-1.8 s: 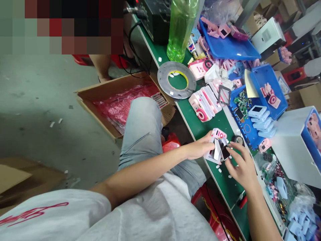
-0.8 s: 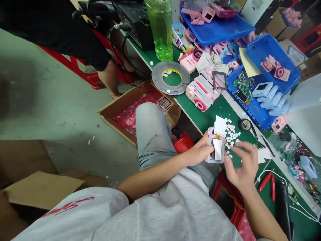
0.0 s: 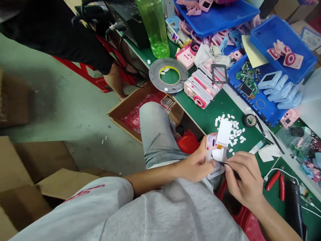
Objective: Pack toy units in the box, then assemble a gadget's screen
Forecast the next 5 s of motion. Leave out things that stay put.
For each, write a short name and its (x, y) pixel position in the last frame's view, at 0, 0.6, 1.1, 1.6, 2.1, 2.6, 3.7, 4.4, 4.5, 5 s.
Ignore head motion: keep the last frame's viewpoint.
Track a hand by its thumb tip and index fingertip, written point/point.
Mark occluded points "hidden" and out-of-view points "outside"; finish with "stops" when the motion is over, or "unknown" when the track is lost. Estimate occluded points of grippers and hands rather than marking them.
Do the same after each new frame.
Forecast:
white and pink toy camera: (215, 155) (210, 159) (210, 158) (209, 158) (210, 159) (210, 158) (212, 157) (211, 156) (210, 155) (206, 150)
small LCD screen with white back: (224, 133) (219, 134) (219, 133) (217, 133) (218, 134) (217, 134) (218, 133) (216, 133) (215, 133) (211, 129)
black foam pad: (224, 162) (218, 165) (218, 164) (217, 164) (218, 164) (217, 163) (219, 159) (221, 163) (218, 163) (212, 154)
left hand: (216, 165)/(220, 138) (210, 168)/(215, 140) (210, 168)/(215, 138) (209, 167)/(214, 140) (210, 166)/(214, 140) (210, 167)/(214, 140) (212, 165)/(217, 145) (214, 157)/(216, 141) (214, 156)/(216, 142) (209, 153)/(210, 135)
right hand: (227, 164)/(224, 166) (225, 165)/(222, 169) (225, 165)/(222, 169) (224, 166)/(222, 170) (224, 166)/(222, 170) (225, 166)/(221, 170) (226, 162)/(224, 167) (224, 167)/(225, 164) (222, 167)/(228, 157) (214, 156)/(211, 157)

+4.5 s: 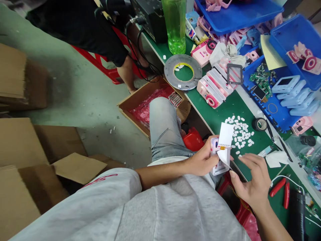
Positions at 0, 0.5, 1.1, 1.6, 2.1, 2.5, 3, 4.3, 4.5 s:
white and pink toy camera: (219, 156) (215, 151) (215, 155) (216, 156) (214, 155) (214, 155) (215, 155) (213, 146) (212, 146)
small LCD screen with white back: (226, 135) (221, 131) (223, 132) (223, 132) (220, 132) (221, 133) (218, 132) (218, 126) (216, 125)
black foam pad: (226, 164) (221, 155) (223, 157) (225, 157) (223, 156) (224, 156) (228, 155) (228, 151) (227, 150)
left hand: (223, 157)/(225, 143) (218, 153)/(220, 136) (219, 157)/(220, 139) (219, 159)/(221, 139) (221, 157)/(219, 140) (221, 158)/(221, 138) (222, 155)/(218, 137) (222, 155)/(215, 129) (222, 154)/(213, 129)
right hand: (230, 169)/(237, 160) (222, 157)/(221, 158) (227, 159)/(225, 165) (228, 159)/(228, 165) (225, 159)/(225, 164) (226, 157)/(226, 163) (229, 158)/(231, 163) (230, 152)/(229, 156) (229, 151)/(229, 155)

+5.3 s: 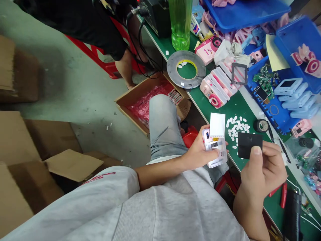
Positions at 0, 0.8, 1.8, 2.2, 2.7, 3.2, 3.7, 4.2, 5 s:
white and pink toy camera: (215, 147) (234, 158) (237, 150) (236, 147) (240, 145) (244, 144) (255, 144) (255, 144) (238, 146)
small LCD screen with white back: (217, 125) (250, 157) (252, 157) (250, 156) (249, 156) (251, 154) (264, 158) (264, 158) (253, 152)
black foam pad: hidden (260, 150) (265, 151) (265, 150) (261, 149) (264, 148) (269, 154) (268, 155) (254, 154)
left hand: (223, 155)/(214, 131) (244, 168)/(242, 153) (239, 153)/(250, 144) (239, 148)/(250, 145) (240, 145)/(249, 143) (241, 143)/(249, 140) (264, 148)/(266, 144) (266, 149)/(260, 149) (240, 154)/(249, 142)

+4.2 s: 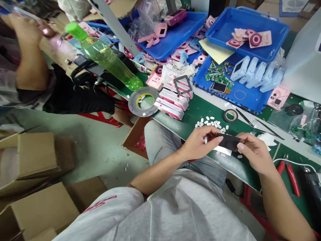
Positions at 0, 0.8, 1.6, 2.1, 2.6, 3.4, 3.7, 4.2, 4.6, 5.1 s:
black foam pad: (230, 143) (225, 145) stops
left hand: (223, 138)/(221, 140) (216, 151)/(219, 135) (215, 149)/(216, 135) (215, 149)/(215, 135) (213, 148)/(212, 140) (210, 148)/(210, 147) (209, 147)/(212, 146) (211, 146)/(213, 144) (210, 148)/(212, 146) (211, 148)/(210, 146)
right hand: (236, 142)/(236, 146) (231, 145)/(234, 154) (227, 144)/(232, 153) (227, 144)/(232, 153) (228, 145)/(232, 153) stops

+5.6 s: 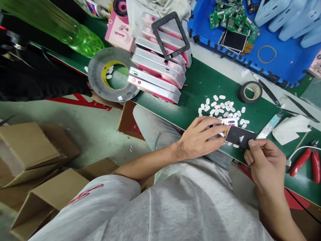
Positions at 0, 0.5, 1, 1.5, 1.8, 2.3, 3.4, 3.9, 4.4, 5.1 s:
small LCD screen with white back: (239, 137) (240, 137) (240, 137) (240, 137) (240, 137) (241, 137) (242, 138) (241, 139) (245, 140) (247, 143)
black foam pad: (241, 137) (241, 137) (242, 137) (242, 137) (242, 137) (242, 137) (243, 138) (242, 140) (246, 140) (248, 143)
left hand: (224, 141)/(223, 140) (224, 140)/(225, 139) (224, 139)/(227, 138) (225, 140)/(228, 135) (225, 140)/(229, 134) (223, 140)/(231, 134) (222, 141)/(231, 136) (224, 141)/(232, 136) (226, 145)/(235, 138) (237, 147)/(249, 141)
right hand: (249, 140)/(252, 146) (249, 140)/(252, 146) (249, 140)/(251, 147) (248, 140)/(251, 147) (248, 140)/(252, 147) (249, 140)/(252, 147) (244, 140)/(250, 152) (249, 140)/(246, 148) (258, 141)/(250, 151) (260, 143)/(247, 150)

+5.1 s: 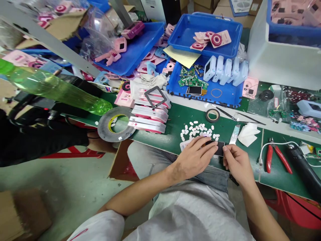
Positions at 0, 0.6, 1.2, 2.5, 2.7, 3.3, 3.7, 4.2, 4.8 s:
white and pink toy camera: (198, 141) (198, 140) (199, 141) (200, 140) (199, 140) (198, 141) (198, 142) (198, 146) (194, 148)
small LCD screen with white back: (217, 149) (217, 149) (212, 147) (210, 144) (211, 144) (212, 144) (211, 144) (214, 144) (215, 140)
black foam pad: (218, 149) (218, 149) (212, 147) (210, 144) (211, 144) (212, 144) (211, 144) (214, 144) (215, 140)
left hand: (211, 153)/(218, 147) (215, 155)/(219, 139) (206, 153)/(206, 139) (205, 149)/(204, 137) (205, 149)/(204, 137) (205, 149)/(204, 136) (206, 150)/(204, 137) (206, 150)/(206, 137) (199, 156)/(197, 137)
right hand: (222, 145)/(222, 155) (222, 147)/(222, 155) (220, 146)/(220, 152) (219, 138)/(212, 145) (222, 137)/(214, 144) (206, 140)/(213, 140) (216, 135)/(213, 138) (211, 146)/(218, 132) (218, 138)/(221, 130)

